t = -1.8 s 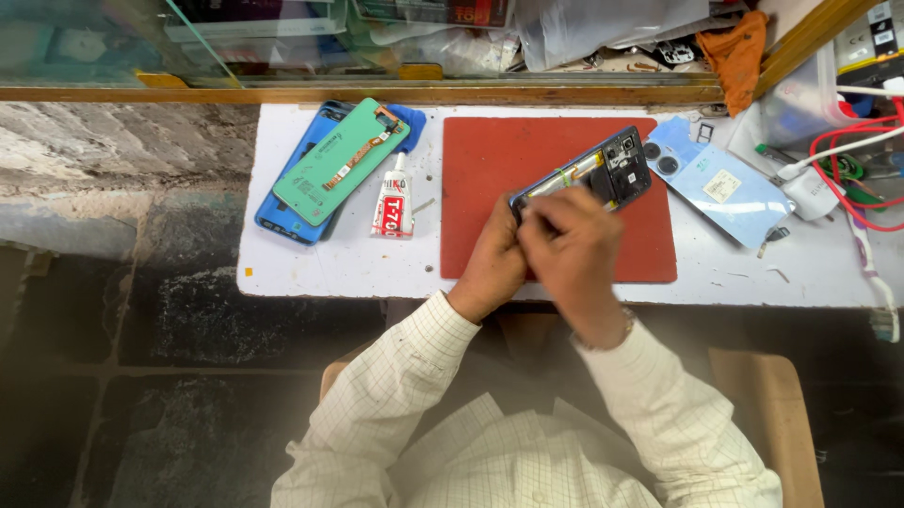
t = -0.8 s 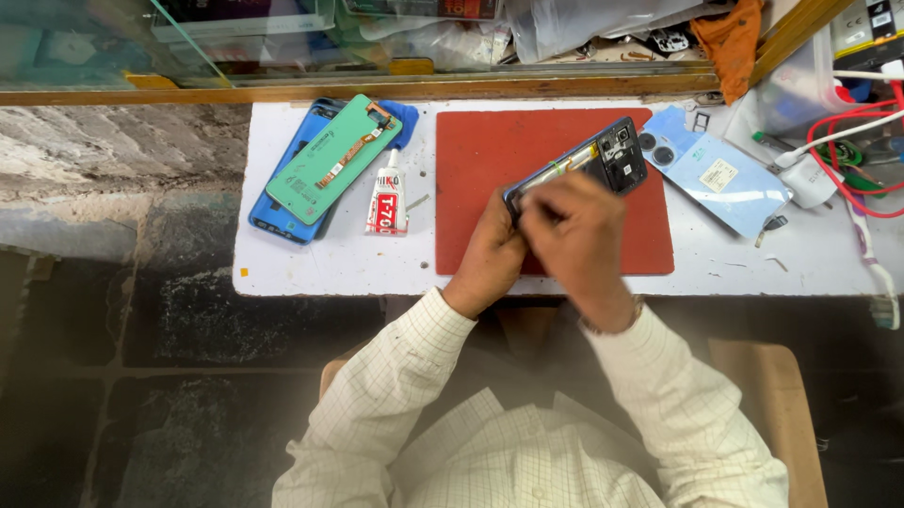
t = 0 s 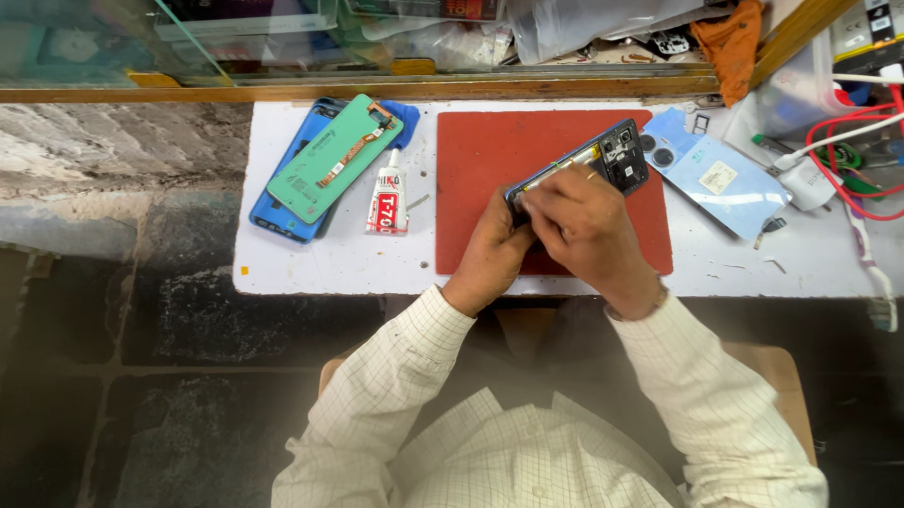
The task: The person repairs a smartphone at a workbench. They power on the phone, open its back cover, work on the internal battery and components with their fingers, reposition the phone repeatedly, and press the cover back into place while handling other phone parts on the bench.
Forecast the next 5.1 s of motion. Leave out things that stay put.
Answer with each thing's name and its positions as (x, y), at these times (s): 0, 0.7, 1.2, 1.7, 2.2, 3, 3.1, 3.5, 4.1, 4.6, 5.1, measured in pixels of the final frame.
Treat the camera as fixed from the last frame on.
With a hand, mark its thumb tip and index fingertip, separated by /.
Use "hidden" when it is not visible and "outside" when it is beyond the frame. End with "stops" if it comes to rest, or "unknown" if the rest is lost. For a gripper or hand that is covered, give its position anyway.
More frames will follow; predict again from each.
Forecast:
opened smartphone with exposed battery: (578, 174) (575, 176) (576, 183) (575, 185) (577, 178) (574, 189) (574, 189) (574, 189) (575, 181) (577, 192) (587, 199)
thin metal pry tool: (521, 196) (514, 194) (542, 182) (558, 169) (561, 170) (567, 171) (563, 171) (565, 168) (606, 179) (639, 187) (592, 189)
left hand: (534, 224)/(537, 194) (527, 224)/(535, 192) (537, 221)/(537, 200) (538, 224)/(537, 195) (536, 223)/(538, 197) (538, 226)/(537, 193) (537, 226)/(537, 196) (539, 227)/(537, 196) (535, 227)/(538, 193) (537, 226)/(537, 197) (569, 196)/(560, 169)
right hand: (528, 207)/(526, 200) (532, 206)/(530, 194) (544, 193)/(548, 181) (553, 181)/(554, 174) (547, 190)/(549, 183) (572, 189)/(576, 171) (568, 184)/(573, 169) (561, 180)/(563, 168) (539, 198)/(539, 188) (636, 201)/(646, 190) (592, 197)/(594, 191)

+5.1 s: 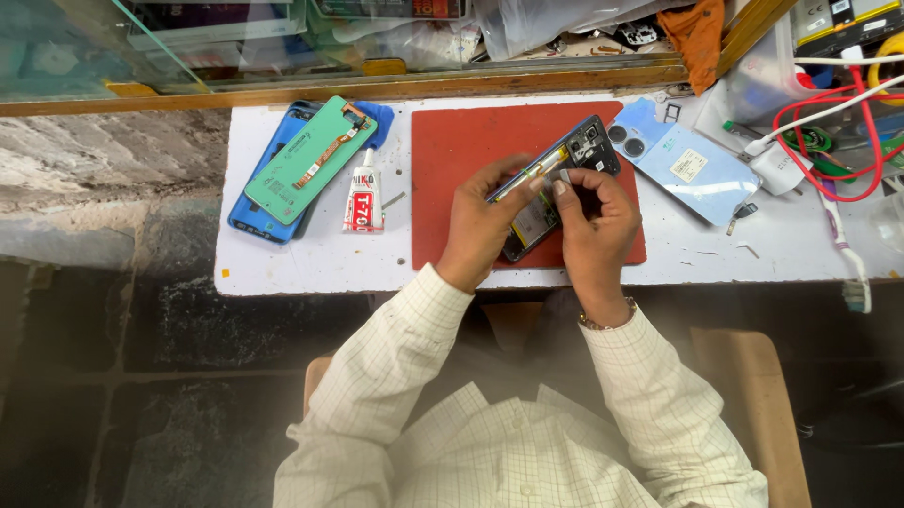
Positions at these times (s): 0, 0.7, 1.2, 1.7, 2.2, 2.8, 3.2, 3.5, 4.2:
thin metal pry tool: (559, 176) (537, 169) (533, 171) (528, 173) (527, 175) (540, 171) (533, 172) stops
left hand: (537, 184)/(530, 158) (521, 181)/(516, 175) stops
right hand: (560, 184)/(562, 178) (542, 171)/(545, 166) (535, 177)/(538, 169) (533, 175)/(538, 168) (534, 177)/(539, 170) (544, 177)/(549, 168) (537, 179)/(541, 170) stops

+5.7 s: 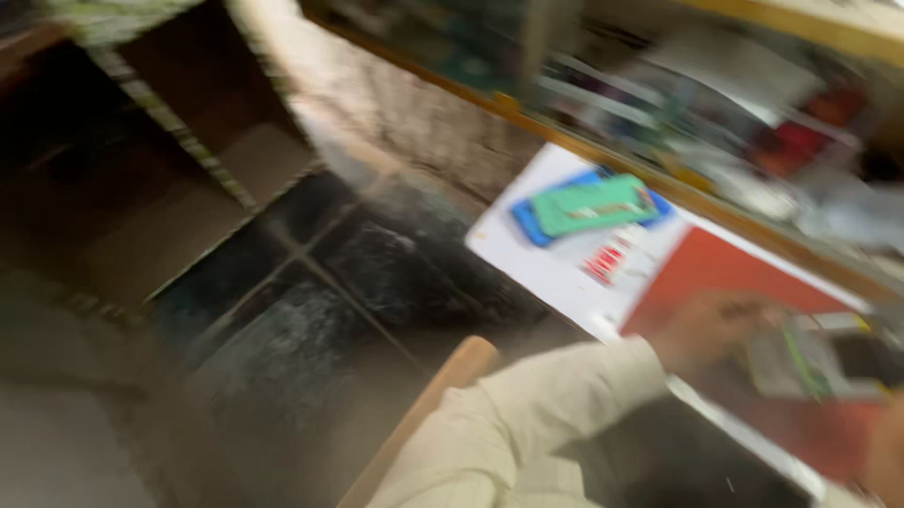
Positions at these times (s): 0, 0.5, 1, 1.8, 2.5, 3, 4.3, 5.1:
opened smartphone with exposed battery: (826, 356) (793, 324) (873, 321) (897, 372) (751, 477) (783, 308) (750, 291) (736, 277)
thin metal pry tool: hidden hidden hidden outside outside hidden (822, 230) (738, 230)
left hand: (788, 310)/(802, 309) (792, 270)/(789, 293) (752, 338)/(784, 317) (688, 312)/(764, 326) (652, 456)/(684, 423) (753, 326)/(762, 316) (725, 200)/(814, 219) (710, 203)/(789, 218)

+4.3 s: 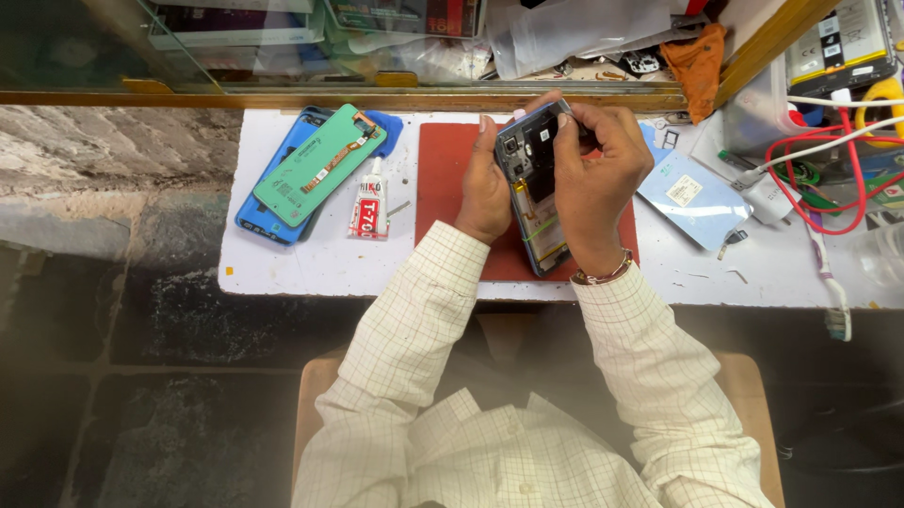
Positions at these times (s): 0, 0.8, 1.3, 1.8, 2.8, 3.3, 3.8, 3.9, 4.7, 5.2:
opened smartphone with exposed battery: (544, 186) (528, 181) (523, 174) (522, 191) (523, 207) (524, 217) stops
thin metal pry tool: (565, 111) (503, 149) (560, 164) (624, 180) (595, 157) (541, 192) (510, 205) (524, 197) (504, 212) (523, 199)
left hand: (481, 115)/(554, 96) (471, 126)/(537, 105) (466, 130)/(534, 104) (455, 130)/(521, 101) (483, 216)/(483, 189) (491, 239)/(487, 211) (491, 241)/(494, 221) stops
right hand: (563, 117)/(566, 108) (531, 141)/(536, 136) (516, 150)/(518, 144) (621, 200)/(617, 191) (587, 156)/(592, 151) (542, 202)/(546, 196) (521, 208)/(523, 201) (527, 201)/(529, 195) (523, 206)/(526, 200) (515, 205)/(515, 202)

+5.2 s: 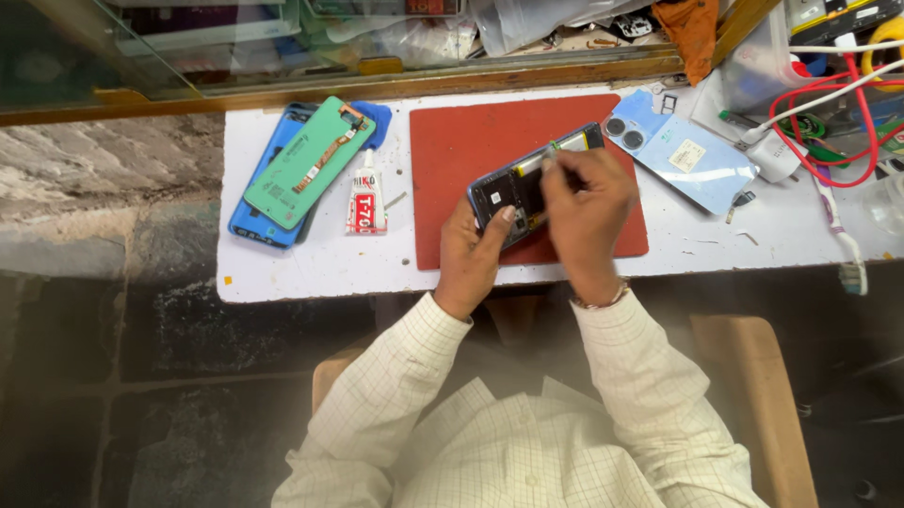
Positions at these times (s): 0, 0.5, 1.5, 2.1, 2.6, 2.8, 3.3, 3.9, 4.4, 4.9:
thin metal pry tool: (548, 155) (646, 169) (699, 126) stops
small metal blade: (743, 199) (743, 199) (544, 151) (538, 158) (476, 199) (479, 188) (473, 196) (528, 162) (522, 170) hidden
right hand: (535, 166)/(535, 163) (666, 175)/(673, 157) (542, 161)/(544, 156) (531, 167)/(531, 158) (494, 206)/(488, 195) (487, 193)/(490, 183) (482, 205)/(480, 192) (527, 168)/(531, 159) (528, 171)/(526, 165) (503, 187)/(504, 179)

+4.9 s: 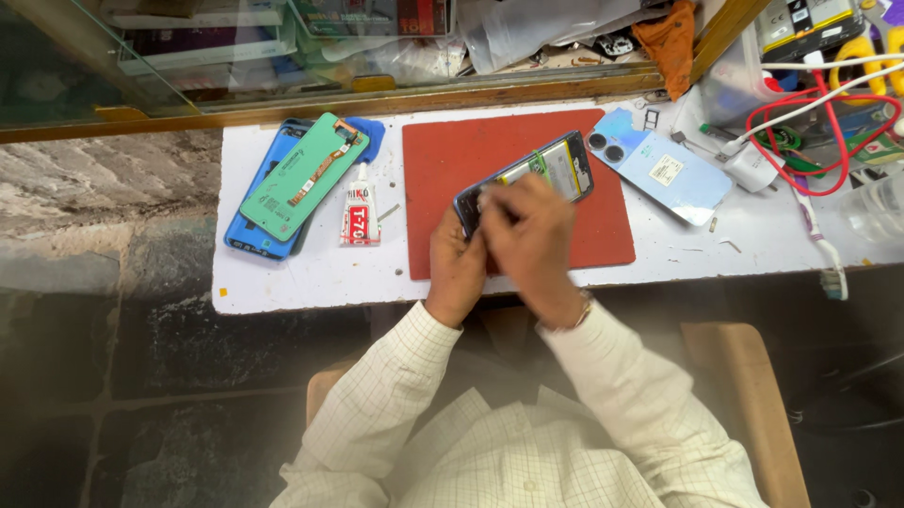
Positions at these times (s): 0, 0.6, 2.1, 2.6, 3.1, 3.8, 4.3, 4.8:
opened smartphone with exposed battery: (524, 189) (530, 194) (519, 193) (518, 193) (517, 191) (520, 174) (544, 160) (536, 161)
small metal blade: hidden hidden (558, 135) (526, 152) (547, 109) (624, 87) (590, 91) (554, 95)
left hand: (490, 215)/(494, 203) (490, 217)/(488, 194) (526, 172)/(535, 162) (524, 170)/(534, 159) (521, 173)/(530, 155) (515, 159)/(521, 137) (469, 89)/(529, 90) (473, 89)/(539, 68)
right hand: (491, 195)/(493, 188) (617, 154)/(620, 151) (565, 144)/(565, 134) (536, 151)/(538, 142) (545, 120)/(547, 114) (619, 93)/(619, 91) (579, 110)/(577, 106) (559, 106)/(557, 96)

